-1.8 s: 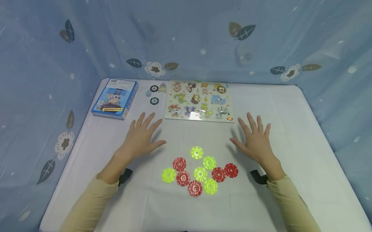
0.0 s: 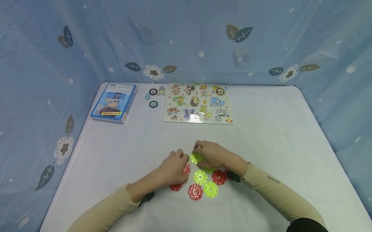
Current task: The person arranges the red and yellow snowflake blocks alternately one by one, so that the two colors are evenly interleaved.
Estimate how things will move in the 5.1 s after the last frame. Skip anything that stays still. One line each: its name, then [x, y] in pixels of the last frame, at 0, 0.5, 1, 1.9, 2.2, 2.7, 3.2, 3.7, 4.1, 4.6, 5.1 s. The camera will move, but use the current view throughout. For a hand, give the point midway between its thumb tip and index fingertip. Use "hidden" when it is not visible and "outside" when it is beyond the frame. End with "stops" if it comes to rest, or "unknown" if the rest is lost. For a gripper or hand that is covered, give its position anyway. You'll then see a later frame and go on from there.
red snowflake block: [185, 168] [187, 168] [172, 151] [154, 135] stops
yellow snowflake block: [197, 158] [197, 158] [196, 158] [194, 160] [196, 158] [187, 141] [169, 136] stops
left hand: [188, 170] [187, 169] [171, 152] [156, 138] stops
right hand: [196, 160] [196, 160] [195, 161] [193, 163] [195, 160] [186, 142] [168, 135] [168, 135] [183, 138] [204, 165] [204, 176]

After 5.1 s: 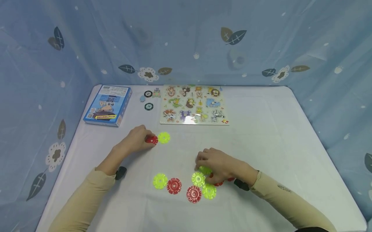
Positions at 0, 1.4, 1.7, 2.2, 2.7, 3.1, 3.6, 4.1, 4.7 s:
red snowflake block: [194, 194] [190, 152] [184, 142] [177, 138] stops
right hand: [202, 177] [189, 155] [183, 145] [176, 141] [175, 142] [175, 141] [190, 150] [203, 170] [203, 171]

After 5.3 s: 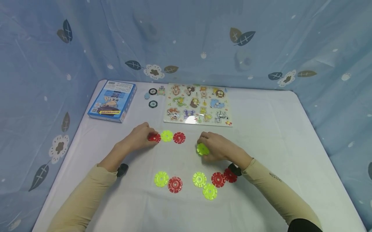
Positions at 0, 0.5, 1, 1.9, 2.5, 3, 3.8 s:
yellow snowflake block: [203, 149] [192, 137] stops
right hand: [201, 152] [191, 140] [190, 140] [188, 172] [178, 193] [175, 192] [182, 191]

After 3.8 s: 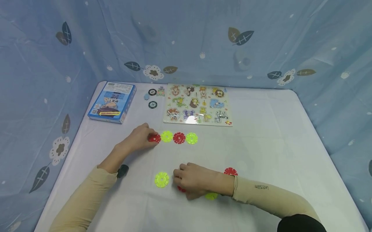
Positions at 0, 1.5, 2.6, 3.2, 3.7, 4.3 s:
red snowflake block: [181, 187] [204, 138] stops
yellow snowflake block: [199, 180] [199, 180] [199, 180] [198, 185] [200, 181] [215, 155]
right hand: [183, 191] [202, 142] [198, 180] [195, 190] [199, 184] [214, 159]

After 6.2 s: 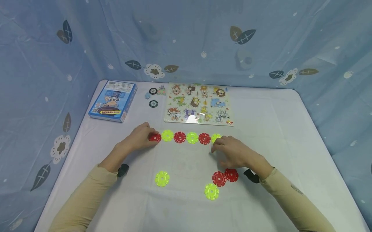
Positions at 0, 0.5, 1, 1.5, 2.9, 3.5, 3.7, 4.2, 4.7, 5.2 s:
red snowflake block: [219, 179] [219, 179] [218, 181] [220, 174] [229, 139] stops
right hand: [217, 160] [218, 180] [217, 185] [219, 178] [228, 143] [228, 142] [227, 143] [225, 153] [221, 164] [218, 174]

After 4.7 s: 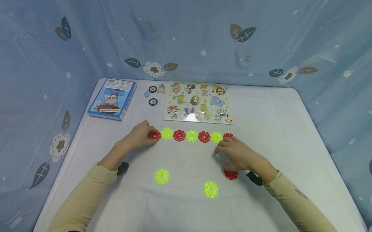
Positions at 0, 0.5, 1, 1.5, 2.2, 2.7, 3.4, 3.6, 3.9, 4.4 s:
yellow snowflake block: [211, 189] [211, 189] [211, 189] [211, 192] [218, 178] [238, 147] [242, 139] stops
right hand: [220, 162] [217, 173] [216, 186] [208, 198] [217, 182] [238, 152] [241, 143] stops

